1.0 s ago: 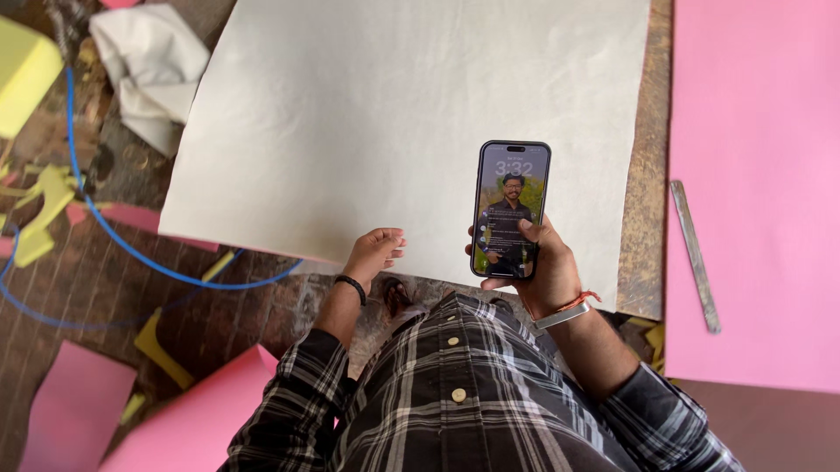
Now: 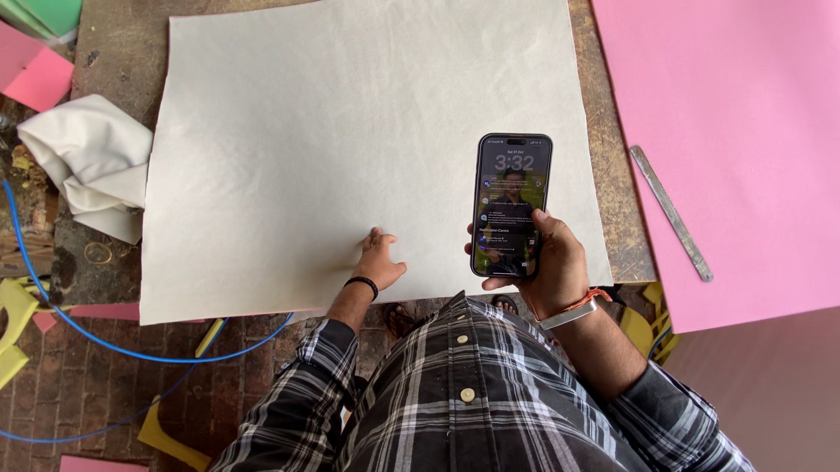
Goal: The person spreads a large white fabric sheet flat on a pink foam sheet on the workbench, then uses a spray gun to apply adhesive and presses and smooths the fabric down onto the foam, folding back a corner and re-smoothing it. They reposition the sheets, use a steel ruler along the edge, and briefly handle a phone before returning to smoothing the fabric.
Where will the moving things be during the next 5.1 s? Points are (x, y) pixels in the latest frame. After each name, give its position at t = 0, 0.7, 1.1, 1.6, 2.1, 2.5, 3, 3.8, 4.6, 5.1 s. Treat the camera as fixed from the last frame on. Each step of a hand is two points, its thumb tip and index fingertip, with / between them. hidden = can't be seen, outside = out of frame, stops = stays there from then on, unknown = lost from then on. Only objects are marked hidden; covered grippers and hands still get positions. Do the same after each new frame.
black smartphone: (512, 206) (525, 211) (525, 213) (525, 221) (546, 239) (543, 243) (537, 259) hidden hidden hidden
left hand: (402, 267)/(391, 239) (403, 276)/(387, 236) (405, 275)/(388, 236) (406, 275)/(388, 235) (406, 276)/(389, 236) (409, 275)/(390, 235) (411, 274)/(393, 235) (411, 271)/(397, 232) (408, 278)/(401, 239) (359, 288)/(338, 269)
right hand: (537, 209)/(493, 202) (564, 209)/(505, 203) (573, 209)/(511, 201) (579, 215)/(514, 207) (592, 216)/(516, 207) (588, 218)/(518, 209) (598, 217)/(503, 217) (561, 364)/(565, 373) (505, 297)/(516, 294) (561, 211)/(582, 204)

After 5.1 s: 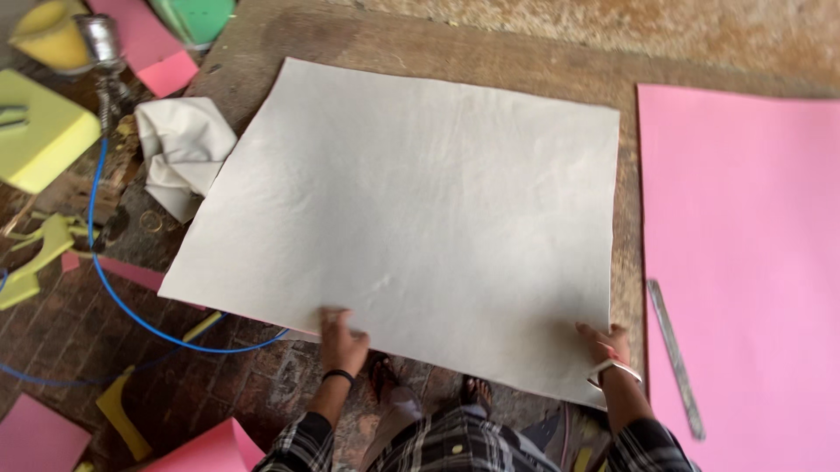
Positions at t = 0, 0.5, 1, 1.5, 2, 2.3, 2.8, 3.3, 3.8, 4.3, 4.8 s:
white fabric sheet with pink foam backing: (417, 220) (413, 211) outside outside hidden hidden outside outside hidden hidden hidden
steel ruler: (676, 358) (676, 358) (676, 358) (676, 358) (676, 358) (676, 358) (676, 358) (676, 358) (676, 358) (638, 255) (739, 305)
large pink foam sheet: (748, 275) (748, 275) (748, 275) (748, 275) (748, 275) (748, 275) (748, 275) (748, 275) (748, 275) (748, 275) (835, 184)
left hand: (362, 336)/(348, 312) (286, 242)/(285, 238) outside unknown
right hand: (574, 326)/(597, 325) (533, 234)/(529, 226) (178, 427)/(169, 416) outside unknown

